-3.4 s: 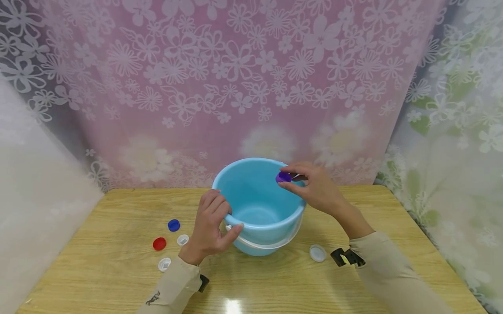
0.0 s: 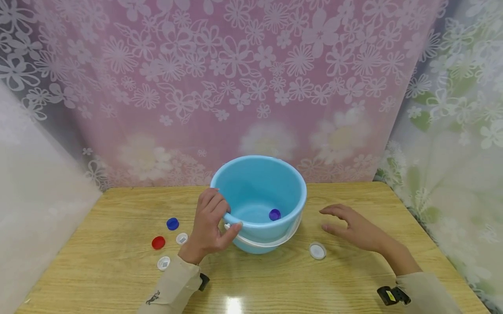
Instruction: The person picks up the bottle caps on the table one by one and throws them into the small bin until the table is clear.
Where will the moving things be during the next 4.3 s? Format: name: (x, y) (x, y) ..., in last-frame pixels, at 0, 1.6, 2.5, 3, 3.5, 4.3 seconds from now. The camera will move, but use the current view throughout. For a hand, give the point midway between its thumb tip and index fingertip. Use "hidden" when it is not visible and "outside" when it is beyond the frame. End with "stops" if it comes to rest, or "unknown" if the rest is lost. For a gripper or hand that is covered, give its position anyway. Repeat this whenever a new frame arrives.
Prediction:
translucent white bottle cap: (317, 251) (317, 251) (319, 244) (337, 211) (340, 183) (290, 176)
right hand: (326, 218) (319, 250) (323, 242) (341, 210) (346, 184) (297, 176)

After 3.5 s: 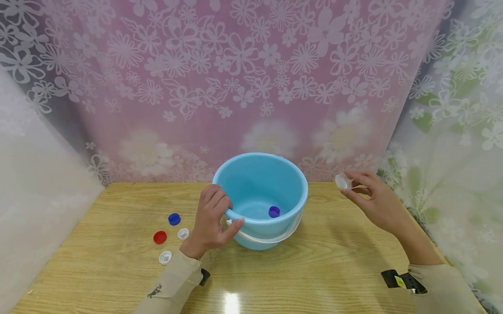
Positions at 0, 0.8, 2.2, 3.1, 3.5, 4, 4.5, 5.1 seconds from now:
translucent white bottle cap: (343, 181) (294, 174) (243, 195) (245, 209) (246, 216) stops
right hand: (348, 183) (300, 174) (248, 196) (261, 181) (288, 164) (302, 163) (305, 166) (308, 184)

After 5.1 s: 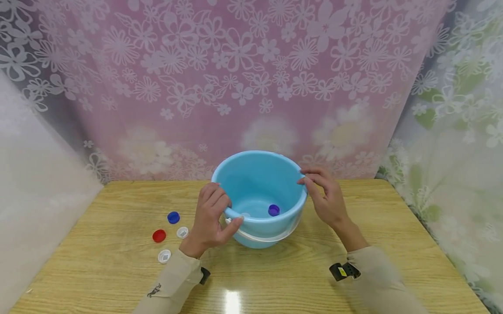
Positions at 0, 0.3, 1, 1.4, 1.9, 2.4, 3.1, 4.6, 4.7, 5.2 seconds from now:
left hand: (239, 214) (239, 215) (239, 215) (238, 214) (238, 215) (239, 213) (206, 200) (178, 212) (180, 212) (185, 214)
right hand: (308, 182) (308, 187) (306, 191) (303, 193) (302, 202) stops

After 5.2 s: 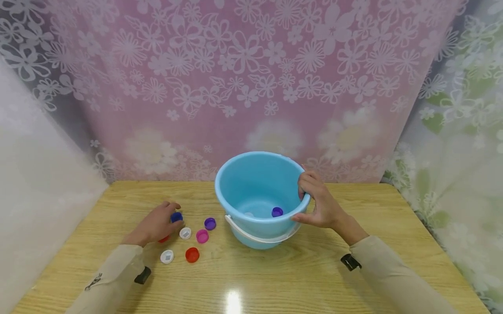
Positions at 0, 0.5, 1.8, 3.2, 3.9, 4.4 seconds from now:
blue bottle cap: (177, 217) (176, 217) (176, 218) (166, 180) (217, 167) (247, 183)
left hand: (188, 215) (188, 216) (186, 218) (178, 182) (227, 170) (257, 186)
right hand: (303, 206) (303, 199) (305, 196) stops

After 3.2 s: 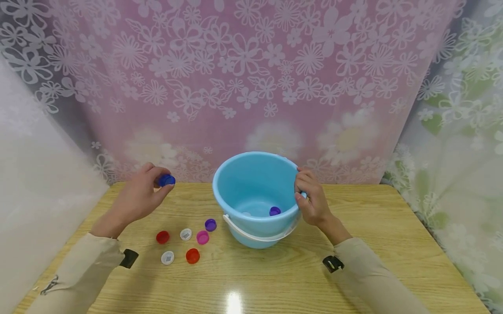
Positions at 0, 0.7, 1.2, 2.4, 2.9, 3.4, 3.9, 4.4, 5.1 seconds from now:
blue bottle cap: (167, 181) (217, 168) (246, 184) hidden hidden hidden hidden hidden hidden
left hand: (178, 183) (227, 171) (256, 187) (262, 196) (251, 187) (216, 172) (187, 193) (172, 221) (173, 231)

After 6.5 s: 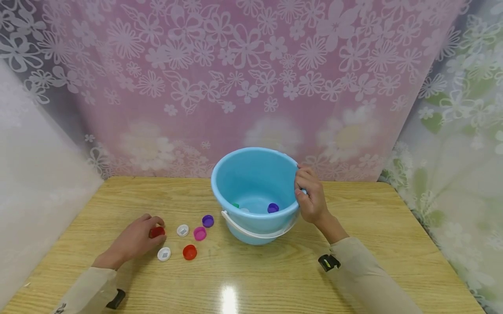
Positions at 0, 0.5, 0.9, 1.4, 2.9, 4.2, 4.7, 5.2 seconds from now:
red bottle cap: (157, 232) (156, 232) (158, 232) (158, 231) (178, 179) (247, 187) hidden hidden
left hand: (171, 232) (169, 235) (169, 235) (169, 236) (189, 180) (258, 190) (256, 191) (217, 178)

